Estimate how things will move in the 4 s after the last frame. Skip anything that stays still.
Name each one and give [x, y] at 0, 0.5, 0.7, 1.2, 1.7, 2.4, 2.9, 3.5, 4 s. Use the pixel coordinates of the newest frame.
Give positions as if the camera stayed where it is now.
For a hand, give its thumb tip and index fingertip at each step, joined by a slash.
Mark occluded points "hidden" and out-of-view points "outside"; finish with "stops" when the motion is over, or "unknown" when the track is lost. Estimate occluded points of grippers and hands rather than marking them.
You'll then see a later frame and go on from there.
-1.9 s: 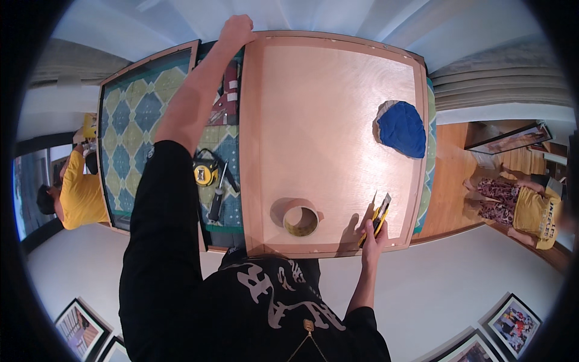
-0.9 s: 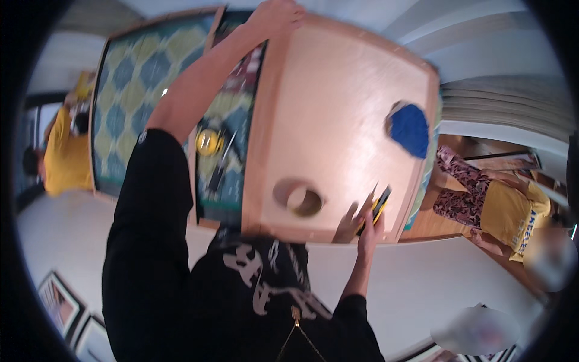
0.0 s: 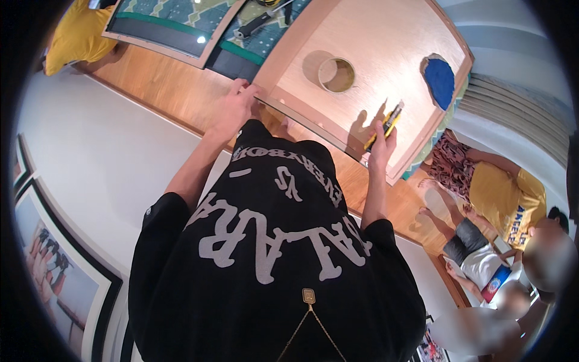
yellow utility knife: [386, 124] [287, 103] [282, 100] [281, 101] [289, 104] outside outside outside [444, 45]
left hand: [250, 98]/[257, 93] [253, 93]/[249, 82] [257, 94]/[252, 85] [256, 93]/[253, 86] [252, 94]/[247, 87] [322, 5]/outside [318, 8]/outside [319, 8]/outside [317, 11]/[311, 8]
right hand: [378, 123]/[380, 123] [294, 113]/[294, 92] [290, 112]/[289, 91] [290, 111]/[288, 92] [298, 117]/[297, 95] outside outside outside [435, 52]/[451, 45]

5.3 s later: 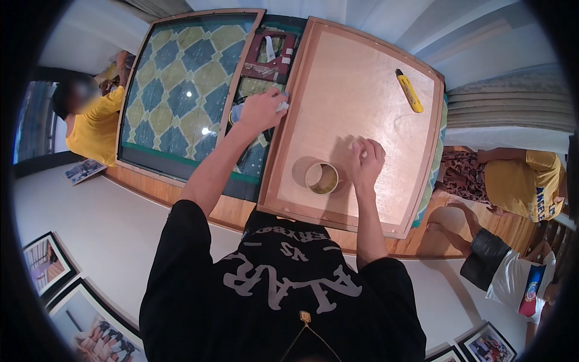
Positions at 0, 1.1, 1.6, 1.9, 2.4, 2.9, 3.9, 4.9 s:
blue and white cloth: [249, 110] [265, 74] [282, 25] [283, 17] [263, 99] [251, 211] [289, 37] [320, 248]
left hand: [283, 110]/[285, 98] [292, 76]/[292, 66] [308, 30]/[307, 25] [305, 23]/[308, 19] [284, 102]/[289, 96] [267, 192]/[270, 184] [308, 35]/[312, 28] [273, 200]/[273, 188]
right hand: [355, 145]/[362, 139] [337, 155]/[356, 146] [335, 158]/[355, 149] [335, 156]/[355, 147] [336, 153]/[357, 143] [335, 151]/[358, 140] [335, 156]/[356, 146] [346, 158]/[356, 147]

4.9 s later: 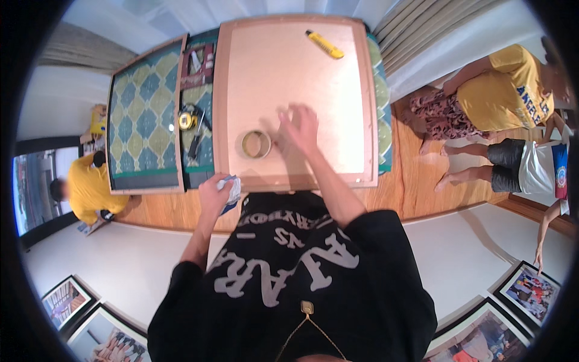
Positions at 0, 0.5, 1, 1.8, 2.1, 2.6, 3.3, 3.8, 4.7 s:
large wooden picture frame with plywood backing: [293, 95] [293, 95] [293, 99] [326, 97] [320, 99] [306, 94] [308, 103] [296, 103] [296, 103]
blue and white cloth: [230, 193] [320, 144] [359, 57] stops
roll of brown tape: [256, 144] [256, 144] [256, 144] [256, 144] [256, 144] [256, 144] [256, 144] [399, 130] [406, 97]
left hand: [231, 183]/[229, 173] [268, 62]/[261, 56] [281, 22]/[265, 17] [256, 42]/[236, 51] [224, 94]/[214, 108] [219, 109]/[211, 119] [231, 117]/[219, 119] [399, 124]/[387, 118] [389, 70]/[384, 69]
right hand: [277, 123]/[288, 112] [332, 143]/[342, 135] [327, 192]/[322, 191] [419, 142]/[415, 144] [409, 89]/[407, 93] [394, 64]/[397, 70] [397, 80]/[404, 82] [392, 143]/[403, 136] [403, 100]/[400, 102]

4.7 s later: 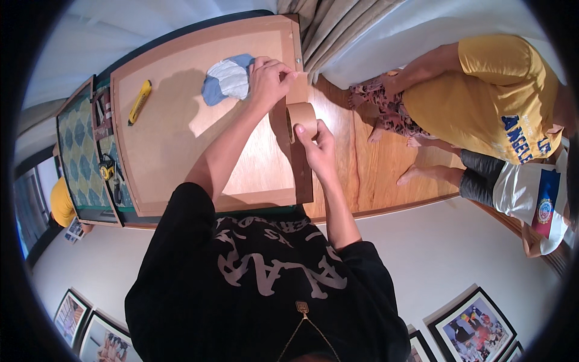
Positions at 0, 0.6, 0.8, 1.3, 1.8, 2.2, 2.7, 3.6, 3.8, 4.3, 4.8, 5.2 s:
roll of brown tape: [301, 121] [304, 105] [305, 105] [304, 106] [303, 107] [306, 124] [306, 166] [300, 225] stops
left hand: [294, 75]/[287, 74] [291, 70]/[286, 69] [292, 70]/[285, 64] [300, 68]/[296, 54] [300, 68]/[297, 59] [301, 68]/[298, 60] [301, 69]/[298, 61] [298, 59]/[295, 52] [297, 58]/[294, 50] [296, 56]/[292, 46] [289, 74]/[276, 70] [284, 73]/[280, 72]
right hand: [297, 126]/[298, 125] [300, 113]/[301, 111] [300, 113]/[302, 111] [299, 108]/[299, 106] [302, 107]/[299, 107] [297, 125]/[299, 134] [296, 172]/[299, 177] [295, 219]/[293, 213] [294, 216]/[290, 213] stops

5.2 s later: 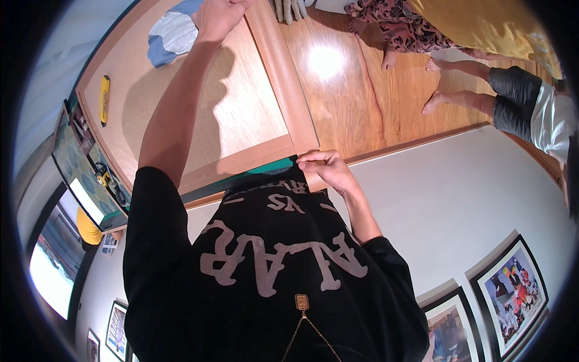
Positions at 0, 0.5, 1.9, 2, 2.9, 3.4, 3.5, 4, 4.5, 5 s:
roll of brown tape: [314, 175] [310, 173] [314, 176] [314, 176] [313, 180] [299, 217] [280, 212] stops
left hand: [243, 5]/[240, 7] [243, 5]/[238, 7] [284, 61]/[271, 34] [283, 62]/[270, 35] [309, 108]/[265, 57] [319, 136]/[271, 98] [319, 134]/[272, 97] [318, 134]/[270, 106] [320, 128]/[263, 118] [320, 123]/[262, 110]
right hand: [300, 164]/[297, 160] [299, 168]/[295, 164] [301, 168]/[296, 164] [301, 167]/[296, 162] [302, 160]/[298, 157] [320, 166]/[310, 149] [336, 147]/[327, 134] outside outside outside

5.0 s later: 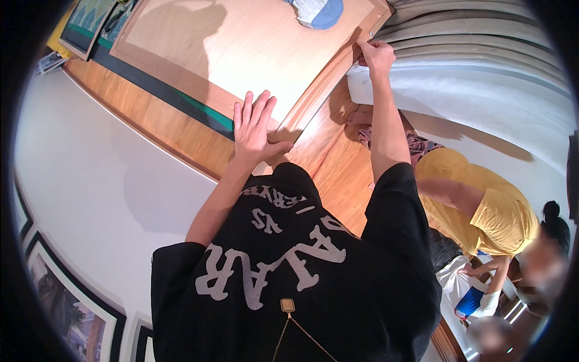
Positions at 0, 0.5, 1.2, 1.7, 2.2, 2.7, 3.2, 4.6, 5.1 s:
yellow utility knife: hidden hidden hidden hidden hidden outside [245, 43] [282, 147] [282, 147]
roll of brown tape: [258, 171] [258, 171] [258, 171] hidden hidden hidden hidden [235, 190] [233, 191]
left hand: [294, 148]/[272, 100] [297, 143]/[273, 96] [286, 132]/[276, 96] [274, 116]/[274, 110] [290, 110]/[286, 102] [311, 115]/[294, 97] [274, 137]/[266, 126] [273, 149]/[266, 111] [270, 149]/[264, 109]
right hand: [357, 40]/[363, 48] [330, 71]/[338, 79] [291, 125]/[302, 129] [288, 122]/[298, 111] [294, 102]/[303, 93] outside [257, 44]/[257, 32] [291, 144]/[285, 128] [291, 144]/[289, 135]

